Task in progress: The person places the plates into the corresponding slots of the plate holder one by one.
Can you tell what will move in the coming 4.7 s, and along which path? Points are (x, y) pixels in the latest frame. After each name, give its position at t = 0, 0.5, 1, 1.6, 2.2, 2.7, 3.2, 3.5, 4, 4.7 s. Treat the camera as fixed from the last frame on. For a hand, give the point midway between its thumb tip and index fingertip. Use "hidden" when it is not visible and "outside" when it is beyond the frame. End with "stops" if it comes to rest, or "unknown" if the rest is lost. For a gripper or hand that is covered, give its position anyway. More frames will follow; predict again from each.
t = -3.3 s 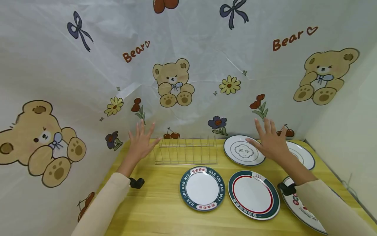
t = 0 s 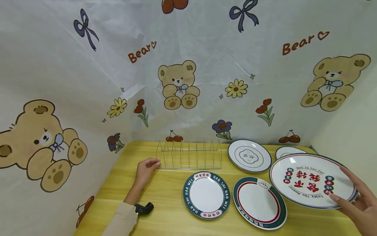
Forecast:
large white plate with red characters: (312, 181) (268, 162) (228, 153) (198, 143) (180, 140) (175, 140) (172, 138) (171, 139) (169, 147) (169, 145)
right hand: (341, 182) (289, 159) (244, 147) (209, 135) (186, 131) (178, 129) (174, 125) (170, 126) (166, 134) (167, 136)

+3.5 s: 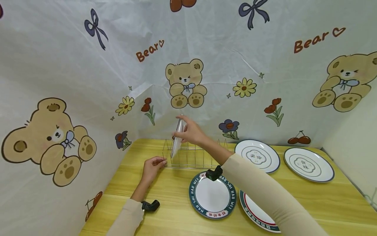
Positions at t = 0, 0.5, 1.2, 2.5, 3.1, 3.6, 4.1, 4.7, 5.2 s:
large white plate with red characters: (177, 138) (176, 145) stops
right hand: (176, 125) (173, 132) (174, 135) (237, 140) (277, 137) (310, 137) (342, 155) (340, 173) (332, 173)

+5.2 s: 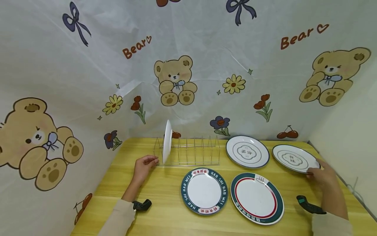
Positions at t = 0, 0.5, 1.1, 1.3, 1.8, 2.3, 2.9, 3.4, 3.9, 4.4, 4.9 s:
white plate with thin blue rim: (296, 159) (302, 161) (310, 152) (308, 145) (281, 136) (255, 139) (223, 143) (197, 139) (184, 139) (179, 139) (177, 140)
right hand: (318, 166) (323, 160) (327, 145) (325, 140) (297, 132) (270, 133) (233, 135) (204, 130) (188, 129) (182, 127) (178, 129)

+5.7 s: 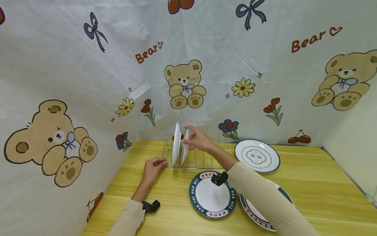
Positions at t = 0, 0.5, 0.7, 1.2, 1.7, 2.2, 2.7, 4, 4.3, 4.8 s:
right hand: (185, 135) (192, 137) (199, 139) (223, 144) (244, 158) (264, 170) (274, 172) (280, 190) (282, 186) (283, 186)

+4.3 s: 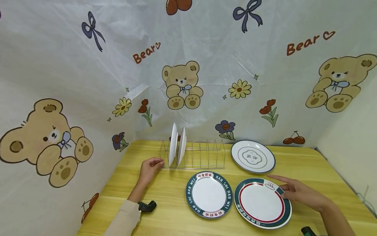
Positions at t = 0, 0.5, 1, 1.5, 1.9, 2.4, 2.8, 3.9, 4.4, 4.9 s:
plate with teal rim and red ring: (263, 203) (262, 200) (263, 195) (259, 184) (252, 175) (240, 158) (229, 151) (196, 140) (191, 143) (189, 146)
right hand: (277, 186) (278, 186) (278, 178) (278, 170) (270, 162) (258, 147) (246, 138) (202, 129) (194, 132) (191, 138)

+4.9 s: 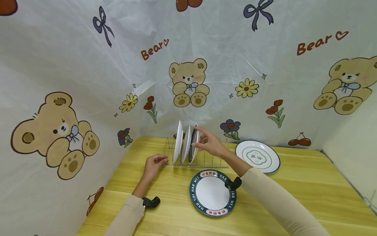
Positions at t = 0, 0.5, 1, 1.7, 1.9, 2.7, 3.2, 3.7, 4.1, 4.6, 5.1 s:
white plate with thin blue rim: (258, 157) (258, 157) (258, 157) (258, 157) (258, 157) (258, 157) (258, 157) (258, 157) (266, 155) (269, 157) (275, 154)
right hand: (196, 136) (203, 137) (222, 141) (250, 145) (256, 144) (278, 148) (286, 150) (285, 159) (281, 161) (276, 159) (275, 152)

